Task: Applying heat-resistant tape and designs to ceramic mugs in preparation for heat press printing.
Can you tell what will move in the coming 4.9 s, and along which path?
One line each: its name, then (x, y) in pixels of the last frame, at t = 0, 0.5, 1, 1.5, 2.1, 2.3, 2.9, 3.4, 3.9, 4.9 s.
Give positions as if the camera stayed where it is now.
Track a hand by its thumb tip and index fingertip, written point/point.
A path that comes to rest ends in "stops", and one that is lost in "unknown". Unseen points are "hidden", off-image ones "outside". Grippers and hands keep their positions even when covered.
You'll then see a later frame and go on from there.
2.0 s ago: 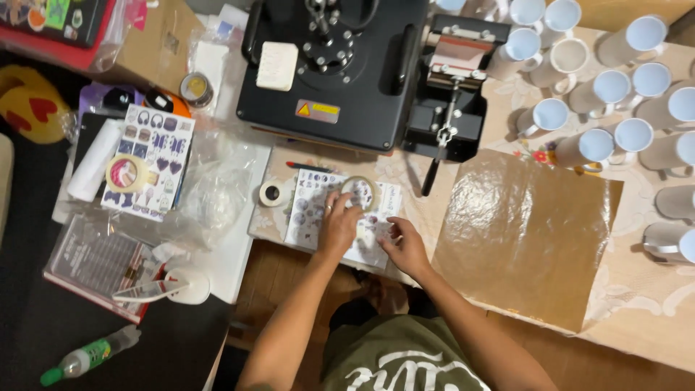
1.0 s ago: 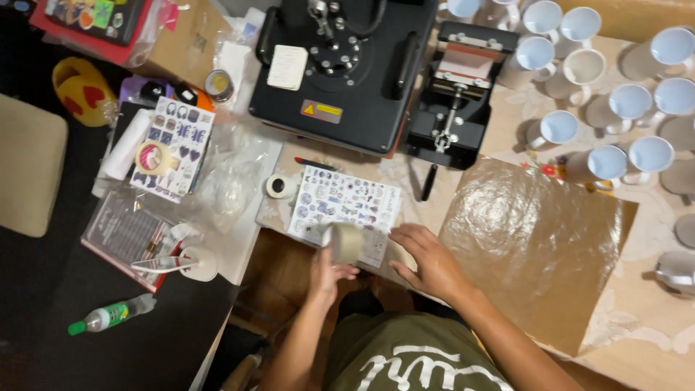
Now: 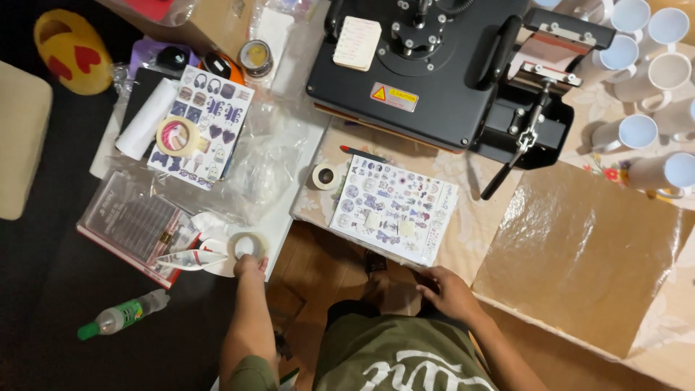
printed cartoon design sheet: (394, 209) (390, 210) (387, 213) (390, 213) (416, 220) (445, 233) (553, 252) (577, 267) (556, 254) (557, 254)
small cream square piece: (374, 220) (374, 220) (374, 220) (374, 220) (395, 233) (420, 244) (517, 269) (558, 282) (554, 269) (556, 275)
small cream square piece: (406, 229) (406, 229) (406, 229) (406, 229) (426, 242) (454, 256) (559, 271) (588, 255) (573, 238) (573, 238)
left hand: (247, 256)/(249, 258) (298, 232)/(280, 229) (341, 209)/(329, 208) (341, 212)/(330, 212) (364, 222)/(360, 216) (385, 235)/(380, 229) (485, 267)/(477, 259) (510, 289)/(502, 279) (503, 268)/(478, 257) (500, 278)/(479, 265)
right hand: (417, 287)/(418, 271) (429, 243)/(441, 239) (424, 238)/(434, 238) (419, 247)/(432, 245) (448, 255)/(451, 247) (477, 271)/(480, 264) (592, 275)/(597, 269) (592, 292)/(602, 282) (572, 280)/(584, 270) (554, 281)/(562, 278)

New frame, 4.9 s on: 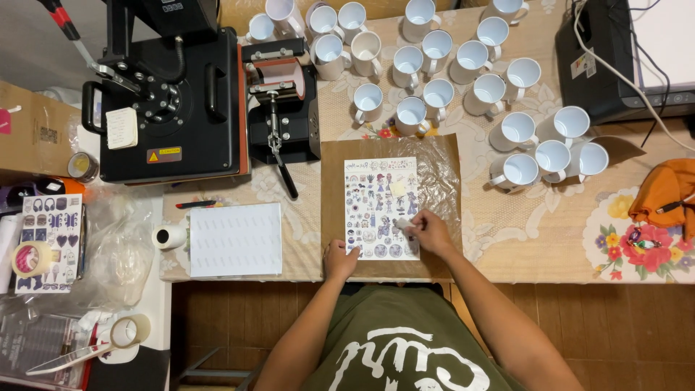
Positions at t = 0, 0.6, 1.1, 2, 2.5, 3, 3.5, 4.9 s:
small cream square piece: (403, 225) (445, 206) stops
small cream square piece: (399, 188) (399, 188) (401, 184) (434, 180) stops
plastic pack of white sheets: (236, 239) (236, 239) (236, 239) (236, 239) (236, 239) (236, 239) (242, 243) (262, 238)
left hand: (361, 249)/(345, 246) (359, 247)/(344, 244) (356, 246)/(344, 247) (353, 247)/(344, 250) (353, 243)/(344, 246) (354, 243)/(345, 245) (287, 265)/(281, 269) (291, 272)/(290, 272)
right hand: (406, 231)/(413, 226) (440, 218)/(447, 207) (401, 203)/(397, 182) (441, 186)/(447, 176) (403, 213)/(415, 205) (410, 213)/(422, 205) (407, 211)/(415, 202) (284, 259)/(295, 261)

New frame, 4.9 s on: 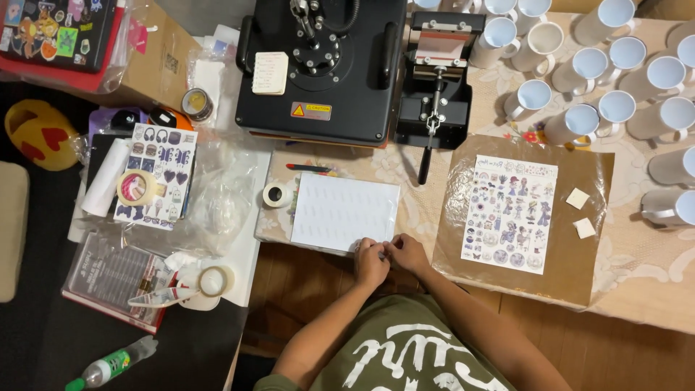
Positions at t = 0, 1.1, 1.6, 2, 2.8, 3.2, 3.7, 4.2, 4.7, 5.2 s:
left hand: (385, 256)/(384, 256) (371, 256)/(377, 226) (374, 256)/(380, 227) (378, 259)/(384, 226) (377, 259)/(383, 225) (378, 258)/(383, 226) (385, 268)/(383, 223) (395, 275)/(384, 223) (392, 273)/(382, 223) (389, 268)/(382, 224)
right hand: (382, 242)/(390, 246) (386, 243)/(391, 248) (391, 245)/(397, 250) (389, 254)/(394, 258) (392, 237)/(400, 243) (401, 234)/(405, 240) (395, 224)/(400, 224) (398, 222)/(406, 225) (407, 211)/(411, 218) (405, 211)/(407, 217)

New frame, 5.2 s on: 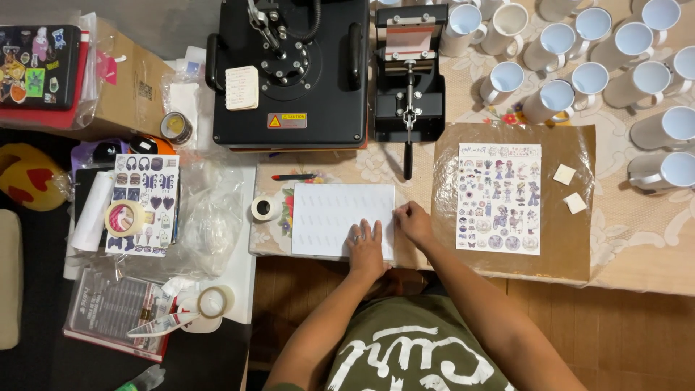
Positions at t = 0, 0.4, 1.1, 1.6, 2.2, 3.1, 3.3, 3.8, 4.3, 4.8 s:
plastic pack of white sheets: (343, 220) (349, 220) (484, 234) (657, 247) outside outside outside outside outside outside
left hand: (389, 267)/(376, 224) (370, 267)/(372, 233) (442, 256)/(458, 244) (581, 254)/(583, 250) outside outside outside outside outside outside
right hand: (398, 208)/(401, 214) (399, 215)/(400, 221) (539, 227)/(546, 209) outside outside outside outside outside outside outside

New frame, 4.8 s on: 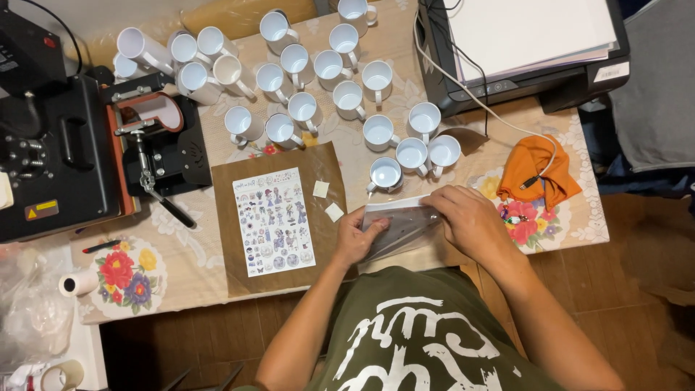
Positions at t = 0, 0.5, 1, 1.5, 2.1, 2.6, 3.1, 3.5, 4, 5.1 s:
plastic pack of white sheets: (402, 222) (401, 224) (394, 226) (391, 226) (391, 229) (392, 229) (394, 231) (397, 235) (398, 230) (388, 233)
left hand: (387, 221)/(386, 218) (386, 228)/(386, 218) (386, 231)/(385, 218) (384, 232)/(383, 217) (386, 233)/(384, 216) (389, 234)/(387, 217) (388, 236)/(389, 221) (389, 238)/(390, 225) (389, 235)/(386, 229) (385, 240)/(380, 231)
right hand: (439, 205)/(427, 206) (430, 211)/(423, 212) (423, 218)/(416, 216) (419, 222)/(412, 220) (418, 225)/(418, 228) (417, 226)/(416, 227) (423, 221)/(420, 226) (430, 221)/(423, 224) (437, 217)/(431, 208) (420, 220)/(417, 223)

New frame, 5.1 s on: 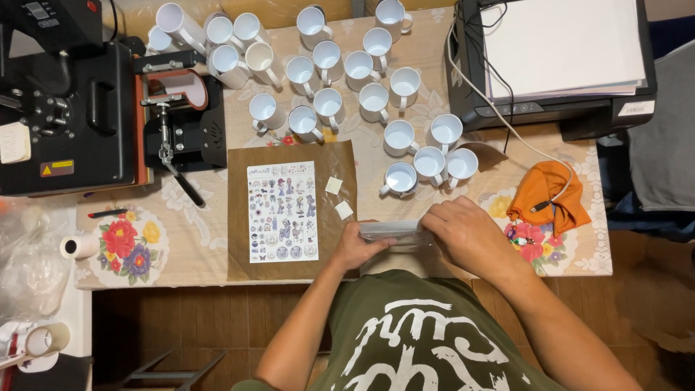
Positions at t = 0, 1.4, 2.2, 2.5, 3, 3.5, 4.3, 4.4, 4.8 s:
plastic pack of white sheets: (400, 237) (393, 238) (388, 233) (387, 228) (402, 234) (407, 238) (413, 234) stops
single paper sheet: hidden hidden hidden (381, 223) (397, 220) (406, 222) (426, 206) (425, 206) (543, 145)
right hand: (435, 228)/(431, 230) (413, 230)/(418, 229) (409, 225)/(409, 227) (404, 223)/(408, 228) (412, 214)/(423, 220) (423, 208)/(418, 191) (479, 198)/(484, 192) (484, 197)/(490, 190) outside

